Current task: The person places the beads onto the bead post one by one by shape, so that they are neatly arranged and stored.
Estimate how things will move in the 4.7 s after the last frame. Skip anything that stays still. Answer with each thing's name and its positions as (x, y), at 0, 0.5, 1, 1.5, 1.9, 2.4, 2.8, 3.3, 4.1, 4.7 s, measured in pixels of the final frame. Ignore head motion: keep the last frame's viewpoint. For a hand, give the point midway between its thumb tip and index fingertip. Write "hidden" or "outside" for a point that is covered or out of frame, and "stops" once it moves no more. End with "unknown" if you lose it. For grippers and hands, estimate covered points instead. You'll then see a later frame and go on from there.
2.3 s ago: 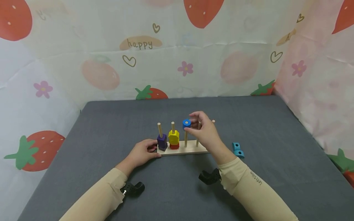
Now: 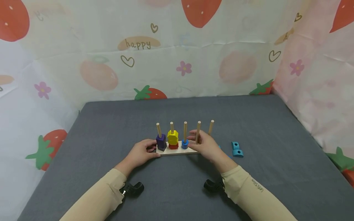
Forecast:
blue cylindrical bead: (225, 158) (225, 158) (225, 158) (224, 159) (223, 159) (223, 160) (224, 150) (222, 128) (198, 114) (188, 115)
right hand: (186, 136) (195, 136) (215, 142) (217, 151) (217, 155) (216, 155) (216, 148) (214, 126) (194, 114) (183, 115)

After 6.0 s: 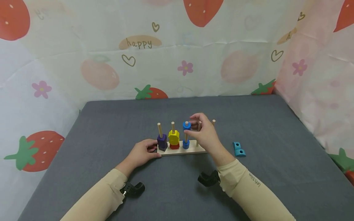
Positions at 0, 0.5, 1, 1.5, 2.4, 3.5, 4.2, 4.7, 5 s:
blue cylindrical bead: (187, 126) (187, 132) (186, 138) stops
teal semicircular bead: (219, 149) (219, 149) (219, 149) (219, 149) hidden (219, 154) (218, 159) (219, 150) (224, 136)
right hand: (185, 124) (185, 131) (184, 136) (184, 137) (197, 137) (213, 146) (214, 155) (216, 148) (219, 135)

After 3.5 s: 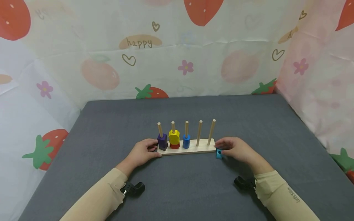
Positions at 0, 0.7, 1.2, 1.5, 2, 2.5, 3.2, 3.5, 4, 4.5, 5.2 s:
teal semicircular bead: (219, 153) (219, 158) (220, 150) (225, 135) (218, 110) (203, 114) (201, 122) (200, 124) (199, 132) (198, 139) (197, 144)
right hand: (213, 146) (214, 155) (216, 148) (220, 134) (215, 112) (201, 114) (197, 122) (197, 124) (197, 131) (197, 138) (196, 142)

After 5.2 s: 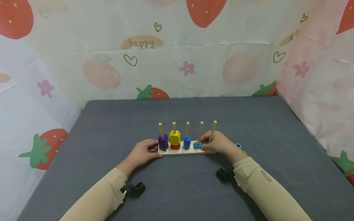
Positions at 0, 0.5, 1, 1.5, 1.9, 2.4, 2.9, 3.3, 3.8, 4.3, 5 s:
teal semicircular bead: (242, 154) (242, 154) (242, 154) (242, 154) (241, 153) (242, 154) (240, 151) (237, 129) (221, 112) (205, 115) (201, 123)
right hand: (197, 143) (199, 141) (215, 135) (231, 141) (236, 148) (235, 152) (235, 149) (230, 129) (217, 113) (202, 117) (198, 123)

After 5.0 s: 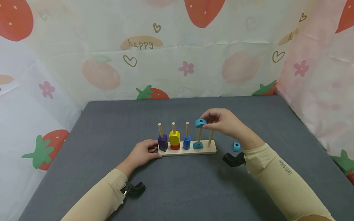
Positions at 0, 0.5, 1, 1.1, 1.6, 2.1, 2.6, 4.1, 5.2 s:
teal semicircular bead: (201, 123) (200, 126) (199, 133) (199, 135) (198, 141) stops
teal semicircular bead: (236, 147) (236, 147) hidden hidden hidden hidden hidden (237, 149) (228, 113)
right hand: (198, 123) (198, 126) (198, 133) (197, 134) (196, 140) (196, 142) (200, 139) (231, 143) (223, 114)

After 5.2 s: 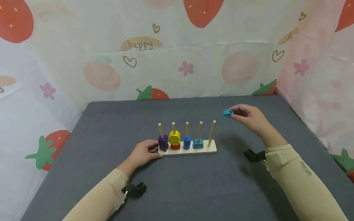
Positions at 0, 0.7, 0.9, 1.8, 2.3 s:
teal semicircular bead: (228, 113) (202, 113) (201, 117) (200, 125) (199, 133)
right hand: (223, 114) (200, 114) (198, 118) (198, 125) (198, 132)

